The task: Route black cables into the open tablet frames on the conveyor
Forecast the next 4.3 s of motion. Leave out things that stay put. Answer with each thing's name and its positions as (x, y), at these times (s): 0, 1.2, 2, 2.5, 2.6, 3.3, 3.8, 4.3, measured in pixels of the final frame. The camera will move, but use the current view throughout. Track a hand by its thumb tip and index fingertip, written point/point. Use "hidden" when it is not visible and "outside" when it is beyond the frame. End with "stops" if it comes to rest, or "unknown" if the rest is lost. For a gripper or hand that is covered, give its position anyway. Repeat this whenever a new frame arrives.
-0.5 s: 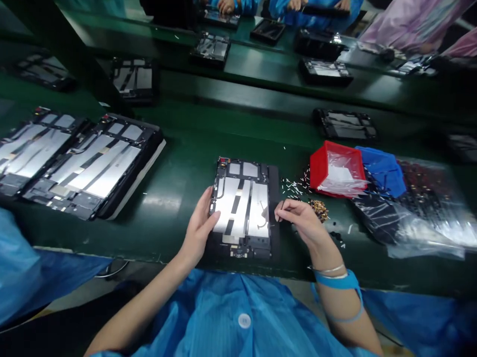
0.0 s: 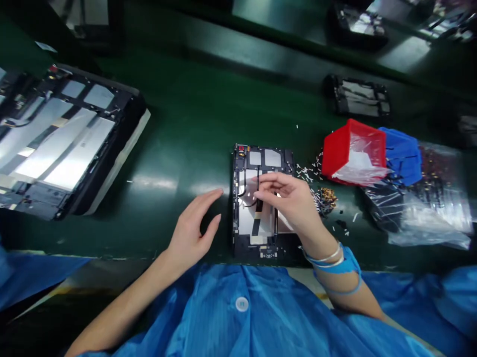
thin black cable: (253, 197) (246, 186) (246, 188) (246, 184) (246, 184) (246, 183) (250, 187) (250, 187)
left hand: (221, 217)/(227, 194) (232, 221)/(238, 203) (237, 215)/(247, 200) (239, 217)/(252, 203) (239, 217)/(252, 204) (242, 216)/(248, 199) (224, 206)/(232, 182) (239, 233)/(233, 201)
right hand: (254, 194)/(255, 183) (244, 182)/(253, 184) (247, 183)/(251, 184) (248, 182)/(250, 183) (248, 181)/(249, 183) (252, 174)/(253, 172) (296, 212)/(300, 214) (280, 219)/(287, 220)

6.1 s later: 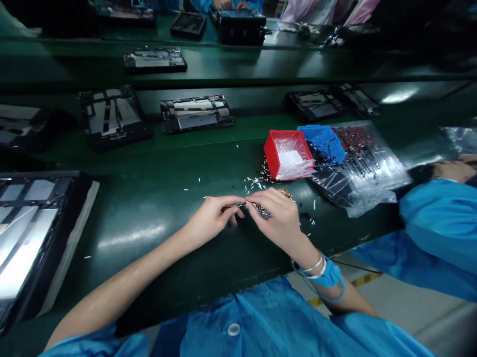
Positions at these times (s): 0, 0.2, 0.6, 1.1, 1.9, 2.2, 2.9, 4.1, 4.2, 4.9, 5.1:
open black tablet frame: (197, 113) (197, 113) (197, 113) (197, 113) (197, 113) (197, 113) hidden (210, 217) stops
thin black cable: (245, 202) (241, 199) (235, 196) (238, 191) (247, 181) (247, 180) (259, 182) (187, 220) stops
left hand: (239, 208)/(248, 207) (235, 202)/(237, 204) (236, 200)/(237, 204) (236, 200)/(237, 202) (239, 197)/(237, 204) (186, 149)/(187, 149) unknown
right hand: (249, 202)/(243, 206) (291, 165)/(284, 166) (241, 198)/(237, 199) (288, 162)/(281, 158) (264, 179)/(255, 170) (255, 182)/(246, 181) (267, 182)/(259, 183) (185, 216)/(187, 212) (185, 214)/(186, 211) (184, 214)/(188, 214) (186, 212)/(190, 211)

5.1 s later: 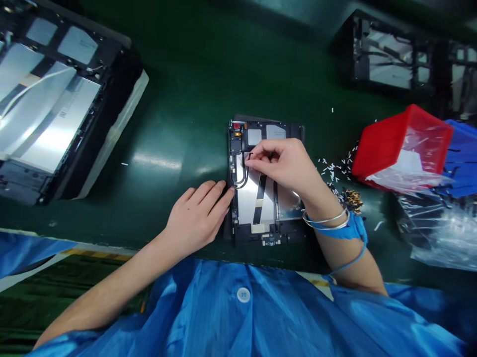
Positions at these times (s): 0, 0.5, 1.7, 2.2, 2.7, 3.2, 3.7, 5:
open black tablet frame: (265, 182) (265, 182) (265, 182) (261, 180) (231, 94) outside outside outside
thin black cable: hidden hidden hidden hidden hidden (341, 169) (338, 182) (321, 170)
left hand: (227, 206)/(232, 190) (237, 205)/(242, 184) (239, 196)/(249, 177) (225, 215)/(231, 187) (203, 131)/(185, 87) outside (349, 192)/(327, 193) (297, 183)/(320, 177)
right hand: (244, 164)/(248, 165) (244, 165)/(246, 165) (269, 153)/(265, 135) (289, 207)/(299, 198) (331, 171)/(326, 167) (350, 173)/(334, 174) (348, 183)/(338, 184) (338, 174)/(329, 176)

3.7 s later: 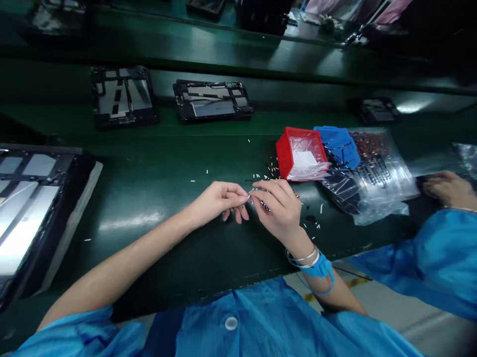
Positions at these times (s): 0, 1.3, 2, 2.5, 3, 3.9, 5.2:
open black tablet frame: (213, 100) (213, 100) (213, 100) (213, 100) (219, 152) (225, 210) (225, 210)
thin black cable: (249, 195) (244, 189) (249, 190) (247, 195) (274, 173) (225, 212) (194, 211)
left hand: (254, 201)/(249, 205) (236, 203)/(251, 192) (239, 203)/(252, 195) (245, 204)/(251, 203) unknown
right hand: (256, 194)/(250, 197) (250, 189)/(247, 192) (262, 186)/(256, 189) (258, 188)/(248, 190) (276, 181)/(268, 178) (225, 212)/(229, 205) (201, 207)/(204, 207)

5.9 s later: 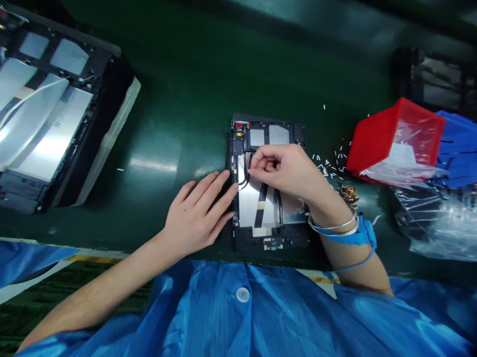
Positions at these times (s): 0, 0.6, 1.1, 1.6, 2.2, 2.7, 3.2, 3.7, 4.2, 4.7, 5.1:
open black tablet frame: (268, 184) (268, 184) (268, 184) (268, 184) (268, 184) (272, 184) (253, 83) outside stops
thin black cable: (246, 176) (246, 173) (246, 169) (246, 167) (255, 167) (255, 167) hidden hidden hidden hidden hidden
thin black cable: hidden hidden hidden hidden hidden hidden hidden hidden (336, 178) (350, 179) (346, 167)
left hand: (231, 209)/(237, 186) (238, 209)/(244, 186) (238, 210)/(247, 187) (240, 214)/(247, 188) (215, 203)/(221, 173) (230, 227)/(217, 191) unknown
right hand: (250, 172)/(253, 175) (252, 170)/(252, 173) (254, 168)/(254, 171) (248, 157)/(252, 158) (307, 199)/(311, 202) (309, 222)/(297, 209) (380, 225)/(366, 223) (356, 181)/(342, 183) (365, 183)/(347, 192) (363, 184)/(345, 183) (417, 164)/(385, 163)

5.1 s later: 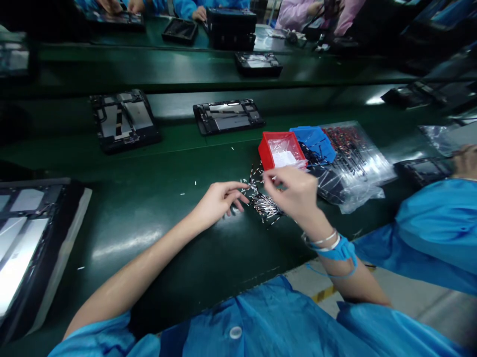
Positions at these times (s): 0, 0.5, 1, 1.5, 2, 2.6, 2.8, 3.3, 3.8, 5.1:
open black tablet frame: (228, 116) (228, 116) (228, 116) (228, 116) (206, 114) (188, 209) (210, 215) stops
thin black cable: (250, 185) (242, 187) (245, 188) (258, 173) (285, 165) (264, 184) (220, 210) (187, 214) (188, 212) (187, 205)
left hand: (239, 194)/(250, 189) (240, 190)/(243, 192) (240, 189)/(243, 190) (215, 156)/(214, 155) (184, 111)/(181, 116) (202, 251)/(191, 247) (227, 297)/(228, 283) (177, 248)/(177, 228) (185, 244)/(184, 228) (193, 243)/(193, 218)
right hand: (271, 172)/(265, 175) (244, 190)/(241, 191) (272, 165)/(266, 169) (262, 175)/(253, 174) (290, 168)/(285, 161) (263, 182)/(267, 180) (216, 210)/(219, 200) (184, 211)/(185, 205) (187, 206)/(189, 206) (189, 199)/(189, 201)

